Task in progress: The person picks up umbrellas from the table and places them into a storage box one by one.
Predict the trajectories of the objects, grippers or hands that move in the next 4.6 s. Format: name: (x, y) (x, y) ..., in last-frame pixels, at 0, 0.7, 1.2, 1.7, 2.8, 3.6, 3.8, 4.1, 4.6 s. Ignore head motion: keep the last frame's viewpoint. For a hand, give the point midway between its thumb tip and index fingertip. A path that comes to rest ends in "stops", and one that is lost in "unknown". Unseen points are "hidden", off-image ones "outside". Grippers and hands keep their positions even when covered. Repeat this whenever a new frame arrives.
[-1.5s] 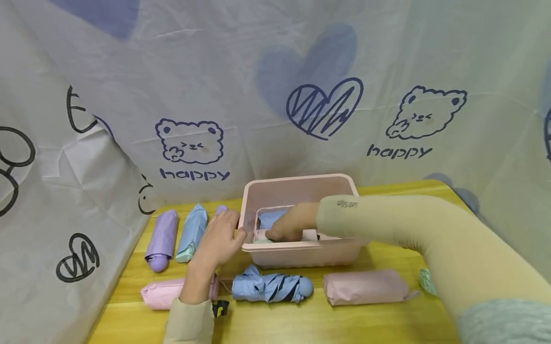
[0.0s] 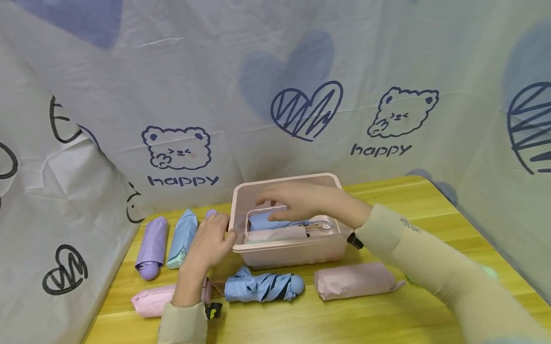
pale pink umbrella in sleeve: (355, 281) (355, 281) (355, 281) (355, 281) (349, 284) (347, 280) (345, 279) (342, 274) (336, 267)
right hand: (261, 211) (302, 198) (336, 212) (344, 235) (343, 276) (336, 271) (334, 270) (331, 266) (324, 260)

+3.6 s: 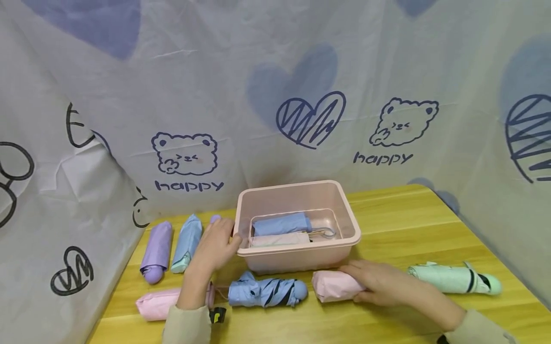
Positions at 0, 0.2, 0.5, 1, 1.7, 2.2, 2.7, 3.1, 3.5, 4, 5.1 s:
pale pink umbrella in sleeve: (350, 286) (349, 285) (345, 280) (339, 272) (332, 252) (323, 225) (314, 204) (307, 199) (304, 199) (319, 215) (322, 229)
right hand: (339, 278) (338, 277) (334, 272) (328, 265) (324, 246) (316, 223) (307, 203) (300, 199) (299, 194) (301, 199) (311, 219)

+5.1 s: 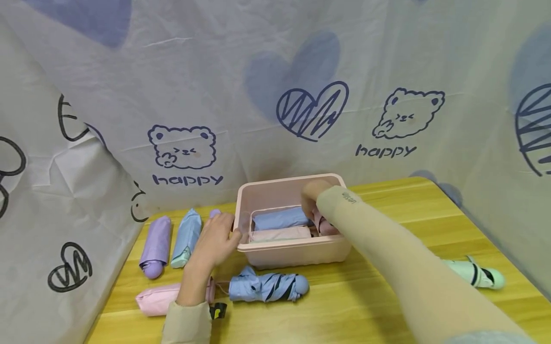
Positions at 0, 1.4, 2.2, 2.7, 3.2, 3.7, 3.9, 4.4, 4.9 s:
mint green umbrella with black stripes: (461, 272) (461, 272) (461, 272) (461, 272) (461, 272) (461, 272) (461, 272) (432, 271) (436, 272)
right hand: (312, 213) (316, 213) (300, 199) (308, 191) (343, 204) (377, 224) (387, 236) (409, 265) (417, 272)

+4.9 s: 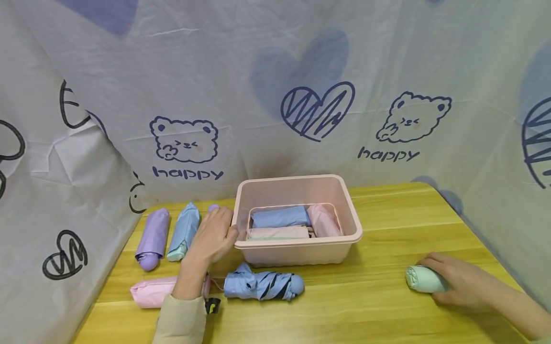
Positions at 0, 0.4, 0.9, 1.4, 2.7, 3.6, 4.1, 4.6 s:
mint green umbrella with black stripes: (437, 281) (436, 281) (428, 276) (418, 270) (377, 228) (331, 199) (292, 190) (274, 197)
right hand: (413, 278) (414, 277) (404, 269) (394, 261) (358, 221) (315, 198) (282, 192) (268, 198)

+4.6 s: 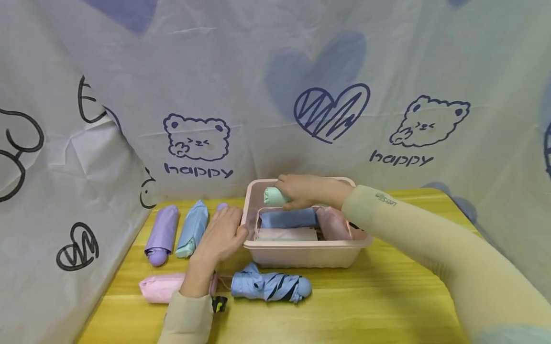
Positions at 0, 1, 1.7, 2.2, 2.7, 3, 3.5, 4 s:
mint green umbrella with black stripes: (286, 198) (268, 209) (268, 210) (277, 211) (287, 211) stops
right hand: (277, 198) (270, 211) (272, 214) (272, 210) (265, 196) (261, 191) (263, 196) (267, 223)

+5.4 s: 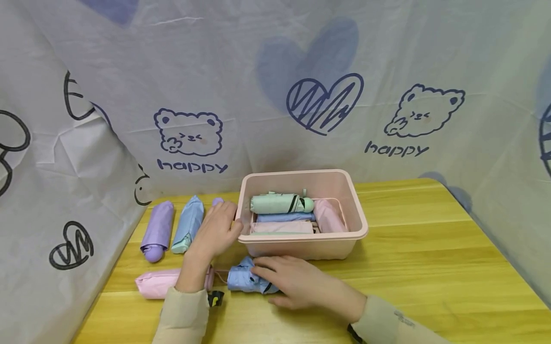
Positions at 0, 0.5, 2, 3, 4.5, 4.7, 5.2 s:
blue umbrella with black stripes: (259, 279) (257, 279) (264, 283) (279, 272) (281, 213) (278, 211) (272, 205)
right hand: (258, 278) (253, 274) (257, 275) (273, 266) (274, 209) (271, 206) (266, 201)

